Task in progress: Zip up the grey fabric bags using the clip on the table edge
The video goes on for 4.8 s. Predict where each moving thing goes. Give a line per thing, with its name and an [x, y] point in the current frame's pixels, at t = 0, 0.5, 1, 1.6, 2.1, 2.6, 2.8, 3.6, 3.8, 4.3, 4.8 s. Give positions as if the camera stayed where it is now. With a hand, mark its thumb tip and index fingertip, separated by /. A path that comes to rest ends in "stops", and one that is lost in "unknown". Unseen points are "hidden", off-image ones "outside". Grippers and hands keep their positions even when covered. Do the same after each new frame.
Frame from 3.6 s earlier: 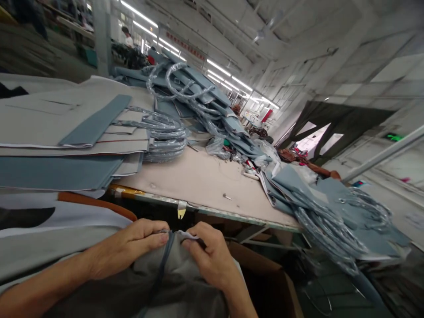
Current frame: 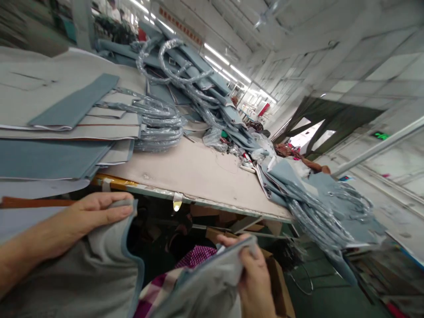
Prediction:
grey fabric bag with blue zipper: [113, 278] [136, 274] [147, 239] [150, 236] [152, 236] [153, 235] [153, 234] [158, 231] [159, 230] [161, 228] [163, 226]
left hand: [135, 212]/[133, 215] [176, 219]/[165, 223] unknown
right hand: [241, 251]/[238, 249] [212, 227]/[220, 239] [186, 214]/[192, 220] [184, 214]/[190, 220] [182, 212]/[188, 218] [181, 210]/[188, 215] [181, 209]/[188, 215] [181, 206]/[187, 217] [181, 206]/[187, 216] [181, 207]/[184, 218] [182, 211]/[181, 223]

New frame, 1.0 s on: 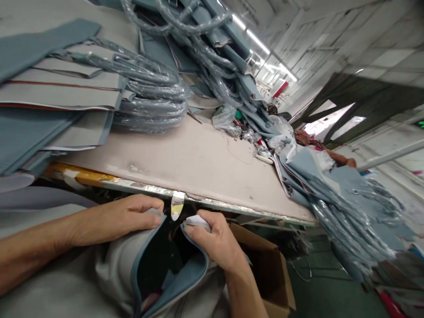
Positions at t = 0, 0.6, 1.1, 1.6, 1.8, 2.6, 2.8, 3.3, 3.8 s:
grey fabric bag with blue zipper: [123, 276] [131, 263] [135, 262] [137, 260] [137, 259] [145, 254] [147, 252] [149, 248] [155, 240]
right hand: [187, 229]/[197, 236] [184, 225]/[193, 233] [182, 222]/[191, 230] [181, 218]/[191, 226] [180, 218]/[190, 227] [181, 212]/[189, 229] [181, 213]/[189, 228] [181, 214]/[186, 230] [182, 217]/[181, 231]

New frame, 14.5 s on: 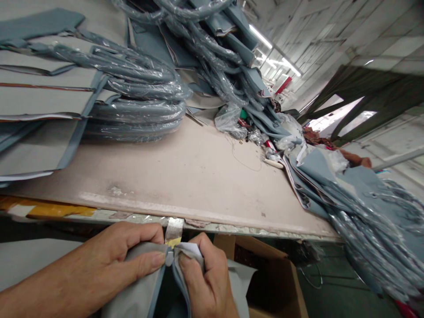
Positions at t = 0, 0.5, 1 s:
grey fabric bag with blue zipper: [142, 296] outside [141, 293]
right hand: [185, 253]/[178, 262] [182, 250]/[178, 244] [187, 253]/[190, 240]

